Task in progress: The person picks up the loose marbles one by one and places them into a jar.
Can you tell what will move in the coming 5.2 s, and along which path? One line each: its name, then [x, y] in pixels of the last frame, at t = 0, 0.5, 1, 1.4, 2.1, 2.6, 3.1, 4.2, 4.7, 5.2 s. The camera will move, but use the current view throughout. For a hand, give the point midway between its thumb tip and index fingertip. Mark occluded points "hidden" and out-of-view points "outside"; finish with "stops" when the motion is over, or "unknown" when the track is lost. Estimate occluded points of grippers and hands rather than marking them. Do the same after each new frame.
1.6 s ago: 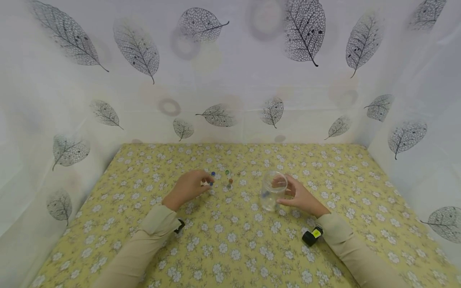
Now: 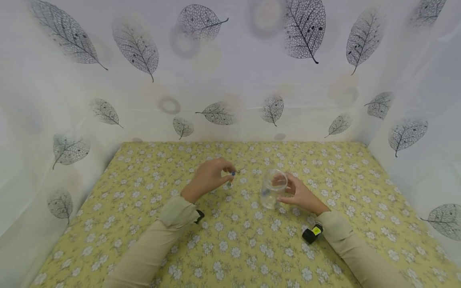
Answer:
blue glass marble: [233, 173] [239, 172] [245, 170] [251, 169] [257, 167] [260, 167] [263, 166] [269, 169] stops
left hand: [234, 177] [240, 175] [246, 173] [251, 172] [258, 170] [261, 169] [264, 169] [271, 171] stops

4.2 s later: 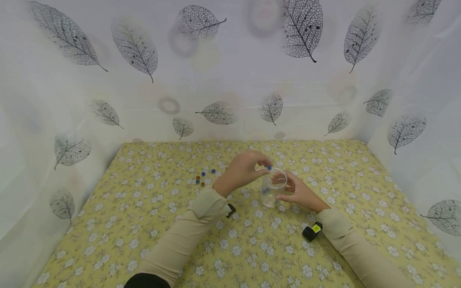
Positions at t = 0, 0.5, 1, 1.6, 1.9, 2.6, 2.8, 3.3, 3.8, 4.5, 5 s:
left hand: [271, 170] [272, 169] [273, 170] [274, 171] [274, 170] [266, 170] [259, 170] [244, 170] [232, 171] [213, 174] [203, 175]

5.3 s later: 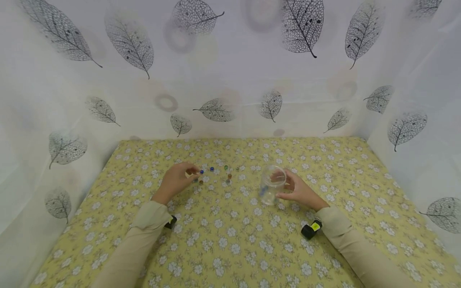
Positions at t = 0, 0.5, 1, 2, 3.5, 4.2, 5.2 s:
teal glass marble: [196, 180] hidden hidden [194, 185] [194, 185] [206, 175] [257, 168]
left hand: [199, 175] [197, 180] [196, 181] [194, 187] [194, 187] [206, 177] [258, 171]

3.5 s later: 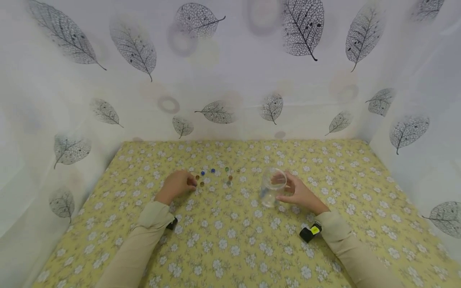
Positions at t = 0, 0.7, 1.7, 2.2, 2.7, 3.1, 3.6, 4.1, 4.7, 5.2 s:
teal glass marble: [195, 186] [206, 176] [256, 170] [265, 171] [270, 173] hidden hidden hidden hidden hidden
left hand: [195, 189] [207, 178] [259, 172] [268, 172] [272, 174] [271, 173] [259, 171] [224, 170] [200, 171] [196, 177]

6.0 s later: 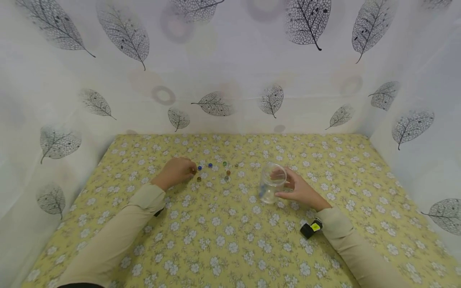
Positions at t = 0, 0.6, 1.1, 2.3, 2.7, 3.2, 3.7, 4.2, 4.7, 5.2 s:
amber glass marble: [194, 171] [194, 171] [192, 170] [226, 163] [242, 161] [258, 163] [266, 166] [270, 168] hidden hidden
left hand: [194, 175] [196, 175] [193, 174] [225, 163] [243, 161] [259, 164] [267, 166] [271, 169] [271, 169] [260, 167]

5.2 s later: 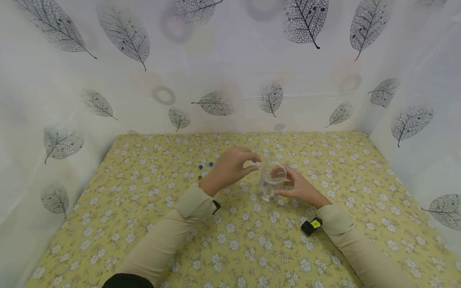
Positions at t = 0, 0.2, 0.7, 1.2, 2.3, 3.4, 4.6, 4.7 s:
left hand: [259, 165] [253, 165] [234, 167] [216, 168] [202, 175] [200, 181] [202, 178] [203, 178]

